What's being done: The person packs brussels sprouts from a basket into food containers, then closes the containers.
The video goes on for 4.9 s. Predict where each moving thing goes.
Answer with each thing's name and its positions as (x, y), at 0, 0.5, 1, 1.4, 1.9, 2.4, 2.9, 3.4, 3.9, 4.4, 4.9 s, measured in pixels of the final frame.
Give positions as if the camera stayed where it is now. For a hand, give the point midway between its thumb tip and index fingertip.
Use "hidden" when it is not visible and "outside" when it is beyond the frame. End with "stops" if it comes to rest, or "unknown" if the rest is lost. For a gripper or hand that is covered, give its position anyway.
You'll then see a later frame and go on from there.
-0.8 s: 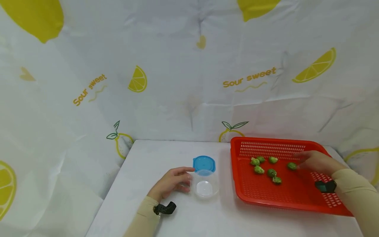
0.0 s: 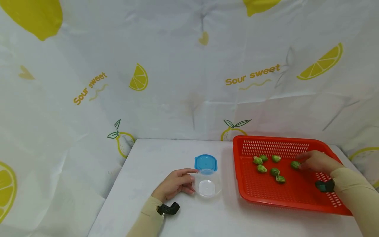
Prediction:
large round green brussels sprout: (296, 165) (295, 164) (295, 164) (294, 164) (288, 159) (271, 159) (232, 164) (204, 174) (202, 177) (199, 180) (199, 187)

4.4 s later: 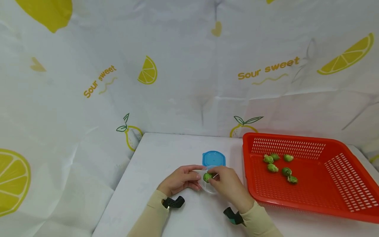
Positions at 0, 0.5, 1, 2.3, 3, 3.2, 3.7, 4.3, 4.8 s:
right hand: (212, 179) (213, 182) (217, 182) (300, 156) (301, 161) (296, 160) (294, 158) (293, 159) (299, 158)

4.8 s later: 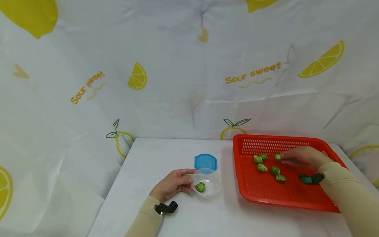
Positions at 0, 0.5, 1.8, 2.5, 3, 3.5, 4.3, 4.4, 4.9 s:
small pale green brussels sprout: (278, 157) (278, 155) (201, 175) (202, 177) stops
right hand: (286, 157) (287, 153) (209, 176) (208, 177) (207, 178) (215, 171) (273, 157) (277, 159) (285, 167)

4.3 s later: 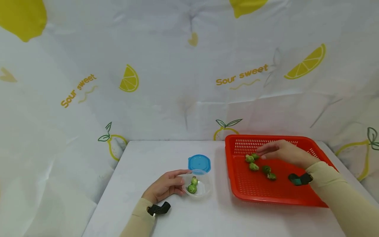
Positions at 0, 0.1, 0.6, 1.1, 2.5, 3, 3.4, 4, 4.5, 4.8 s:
dark green brussels sprout: (266, 169) (266, 169) (266, 169) (266, 169) (266, 167) (266, 160) (254, 158) (211, 171) (196, 181) (193, 185)
right hand: (263, 156) (267, 157) (275, 165) (272, 168) (272, 166) (271, 160) (258, 158) (216, 171) (199, 181) (197, 185)

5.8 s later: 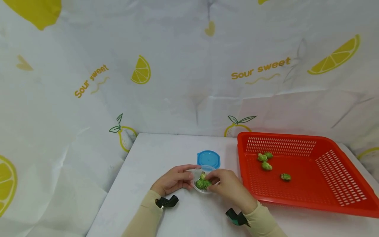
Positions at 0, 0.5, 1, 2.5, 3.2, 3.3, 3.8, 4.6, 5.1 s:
small leafy green brussels sprout: (285, 176) (285, 176) (285, 176) (286, 177) (285, 176) (285, 175) (286, 167) (252, 169) (220, 171)
right hand: (210, 186) (210, 185) (257, 163) (294, 177) (292, 177) (293, 177) (292, 168) (256, 170) (225, 173)

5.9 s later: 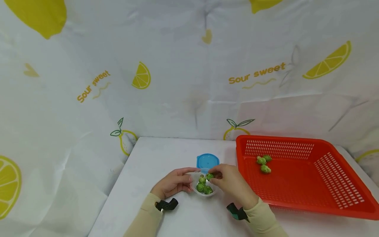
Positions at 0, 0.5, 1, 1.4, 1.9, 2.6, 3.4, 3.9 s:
right hand: (213, 179) (213, 180) (213, 180) (214, 179) (214, 179) (263, 152) (280, 157) (277, 159)

